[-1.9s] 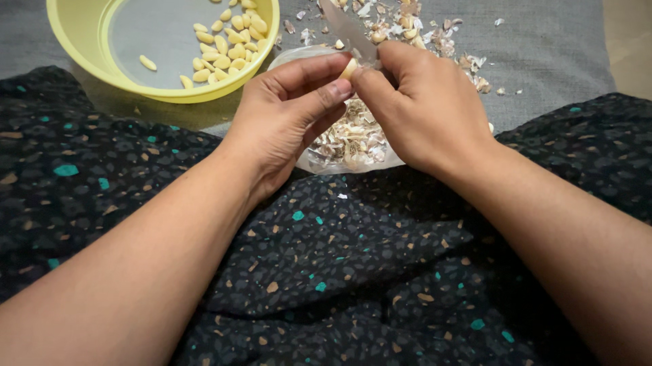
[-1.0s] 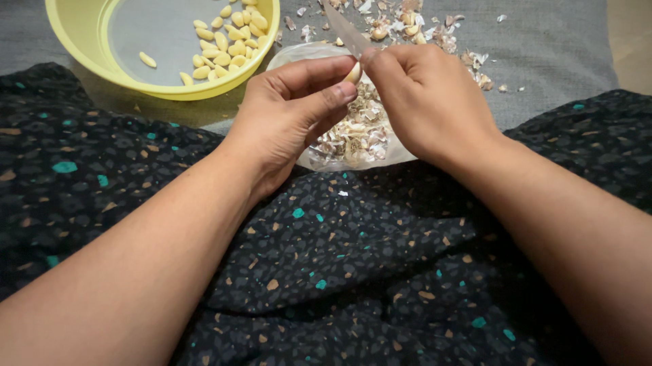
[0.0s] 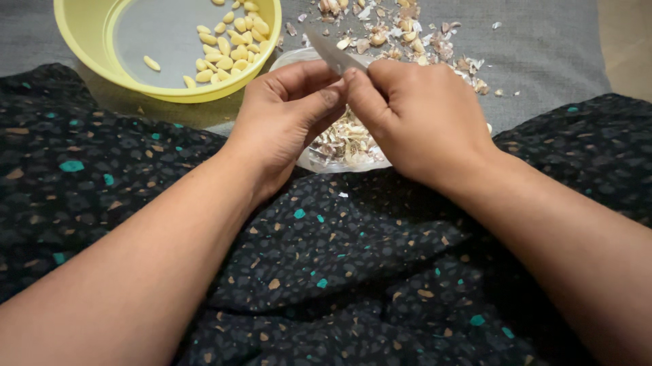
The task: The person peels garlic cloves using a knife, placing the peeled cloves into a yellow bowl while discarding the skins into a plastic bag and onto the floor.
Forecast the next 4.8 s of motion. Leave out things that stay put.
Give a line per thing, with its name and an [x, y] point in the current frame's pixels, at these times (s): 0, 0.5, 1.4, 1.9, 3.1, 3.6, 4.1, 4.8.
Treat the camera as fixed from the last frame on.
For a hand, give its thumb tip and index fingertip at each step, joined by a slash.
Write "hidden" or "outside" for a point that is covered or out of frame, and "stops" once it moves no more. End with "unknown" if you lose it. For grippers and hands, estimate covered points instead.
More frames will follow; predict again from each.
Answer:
kitchen knife with black handle: [352, 65] [359, 56] [358, 57] [331, 86] [364, 63] [368, 62] [360, 56] [359, 70]
plump garlic clove: [341, 82] [346, 81] [338, 79] [314, 58] [347, 73] [349, 70] [350, 72] [347, 80]
left hand: [338, 89]/[348, 69] [347, 92]/[349, 71] [332, 84]/[342, 64] [297, 58]/[304, 49] [339, 87]/[344, 64] [340, 86]/[345, 63] [340, 85]/[344, 64] [339, 83]/[350, 64]
right hand: [349, 80]/[375, 105] [360, 62]/[375, 97] [347, 68]/[379, 94] [323, 104]/[356, 115] [352, 82]/[379, 93] [356, 77]/[385, 92] [360, 85]/[390, 82] [354, 87]/[390, 95]

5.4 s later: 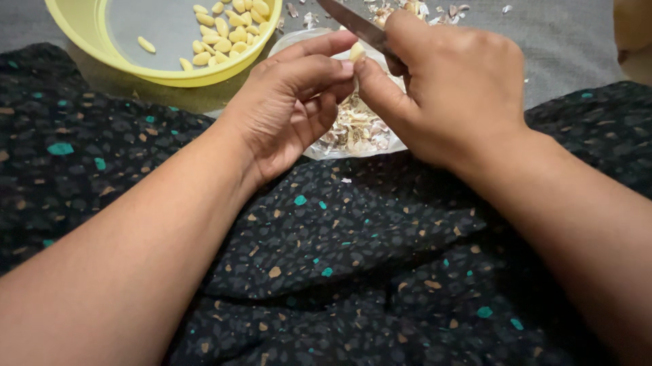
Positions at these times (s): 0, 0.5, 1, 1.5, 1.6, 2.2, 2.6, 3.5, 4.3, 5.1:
kitchen knife with black handle: [379, 39] [368, 43] [351, 69] [375, 49] [374, 49] [360, 56] [359, 55] [356, 56] [373, 54] [366, 53]
plump garlic clove: [357, 53] [351, 59] [339, 42] [347, 50] [348, 52] [347, 39] [349, 39] [347, 42] [355, 59] [350, 56]
left hand: [341, 70]/[349, 40] [336, 47]/[340, 49] [322, 45]/[336, 22] [326, 47]/[333, 36] [328, 47]/[336, 34] [330, 52]/[345, 31] [330, 52]/[343, 27] [332, 50]/[343, 33] [334, 52]/[344, 41] [337, 51]/[345, 39]
right hand: [356, 60]/[398, 60] [367, 55]/[390, 76] [347, 87]/[388, 98] [351, 73]/[398, 78] [351, 66]/[394, 75] [348, 75]/[401, 83] [346, 74]/[400, 86] [351, 74]/[388, 85] [357, 83]/[392, 70] [361, 70]/[393, 82]

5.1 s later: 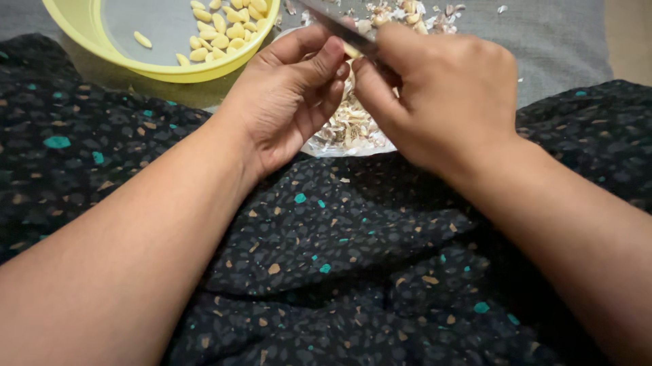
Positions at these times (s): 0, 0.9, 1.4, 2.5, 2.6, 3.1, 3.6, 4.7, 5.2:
kitchen knife with black handle: [367, 46] [375, 38] [363, 44] [350, 55] [353, 47] [418, 29] [430, 14] [463, 42] [463, 51]
plump garlic clove: [350, 49] [346, 45] [341, 44] [333, 30] [332, 24] [329, 22] [320, 20] hidden hidden
left hand: [337, 44]/[346, 32] [331, 38]/[346, 23] [322, 33]/[333, 21] [327, 44]/[334, 12] [320, 35]/[325, 14] [311, 16]/[328, 15] [299, 13]/[317, 30] [292, 48]/[295, 26] [303, 42]/[307, 52]
right hand: [362, 63]/[393, 75] [344, 67]/[398, 69] [350, 58]/[389, 70] [345, 69]/[393, 82] [347, 66]/[394, 76] [399, 43]/[411, 33] [396, 55]/[422, 43] [456, 69]/[449, 61] [459, 85]/[471, 74]

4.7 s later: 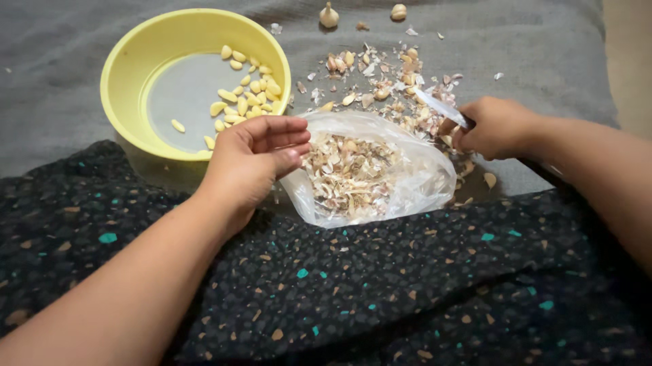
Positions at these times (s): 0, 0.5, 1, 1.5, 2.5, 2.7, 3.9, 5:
kitchen knife with black handle: [458, 118] [460, 124] [411, 75] [388, 129] [355, 123] [355, 124] [355, 140] [350, 142]
slender garlic clove: hidden hidden [371, 120] [335, 139] [347, 138] [347, 139] [340, 152] [349, 166]
left hand: [300, 147]/[304, 128] [311, 139]/[315, 143] [325, 129]/[337, 123] [328, 135]/[339, 141] [331, 139]/[349, 136] [334, 139]/[353, 139] [322, 151]/[337, 150] [335, 163]/[347, 167]
right hand: [453, 142]/[448, 133] [458, 154]/[470, 142] [389, 112]/[387, 96] [343, 143]/[360, 135] [345, 147]/[378, 152] [348, 145]/[379, 149] [345, 162]/[382, 166] [350, 168]/[380, 164]

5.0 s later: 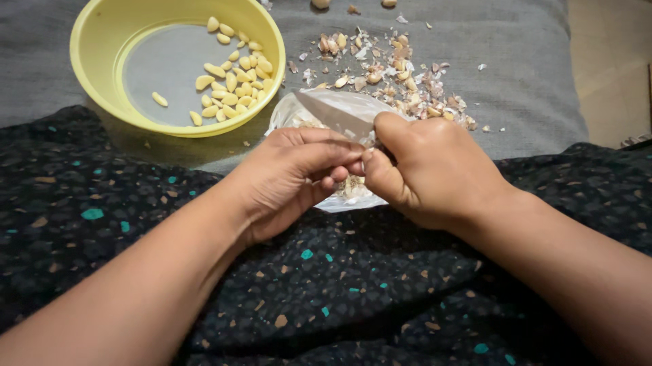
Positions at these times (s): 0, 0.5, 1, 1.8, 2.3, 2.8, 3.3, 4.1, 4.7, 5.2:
kitchen knife with black handle: [365, 129] [368, 111] [362, 120] [385, 107] [407, 99] [390, 104] [388, 107] [383, 124] [396, 109] [398, 112]
slender garlic clove: [365, 155] [357, 126] [342, 125] [342, 113] [327, 107] [336, 112] [345, 123] [347, 148] [342, 128] [347, 136]
left hand: [350, 152]/[361, 157] [345, 130]/[359, 128] [328, 119]/[344, 114] [334, 122]/[344, 112] [314, 109]/[319, 106] [320, 113]/[331, 112] [331, 124]/[339, 130] [338, 147]/[334, 143] [332, 127]/[340, 135] [342, 145]/[340, 141]
right hand: [366, 157]/[395, 153] [366, 131]/[393, 137] [343, 150]/[382, 147] [357, 122]/[359, 137] [372, 108]/[379, 119] [367, 127]/[360, 124] [353, 124]/[349, 126] [357, 154]/[352, 152] [356, 129]/[351, 134] [352, 128]/[360, 136]

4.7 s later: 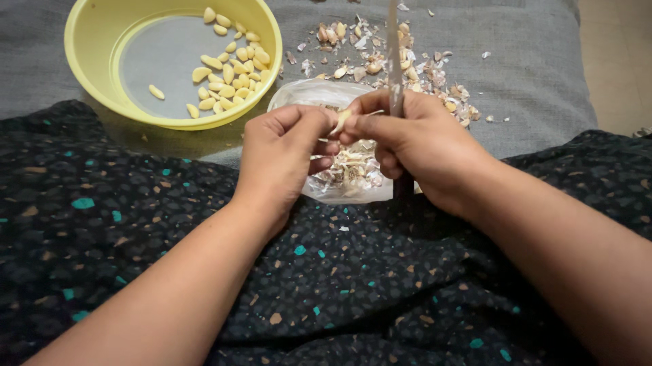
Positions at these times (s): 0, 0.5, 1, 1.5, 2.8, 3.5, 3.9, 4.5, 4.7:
kitchen knife with black handle: [396, 100] [398, 103] [408, 97] [401, 103] [414, 98] [405, 100] [382, 111] [440, 139] [440, 116]
slender garlic clove: [341, 120] [346, 128] [353, 123] [345, 125] [354, 114] [355, 137] [352, 144] hidden hidden
left hand: [331, 119]/[340, 127] [342, 137]/[339, 133] [346, 131]/[352, 130] [337, 131]/[339, 133] [331, 124]/[302, 134] [337, 148]/[341, 144] [348, 148]/[347, 150] [365, 110]/[354, 114] [391, 101]/[363, 94]
right hand: [355, 121]/[350, 125] [351, 120]/[359, 128] [362, 115]/[364, 118] [354, 124]/[359, 121] [364, 118]/[362, 110] [359, 135]/[358, 144] [363, 144]/[361, 142] [393, 106]/[392, 106] [393, 103]/[392, 107]

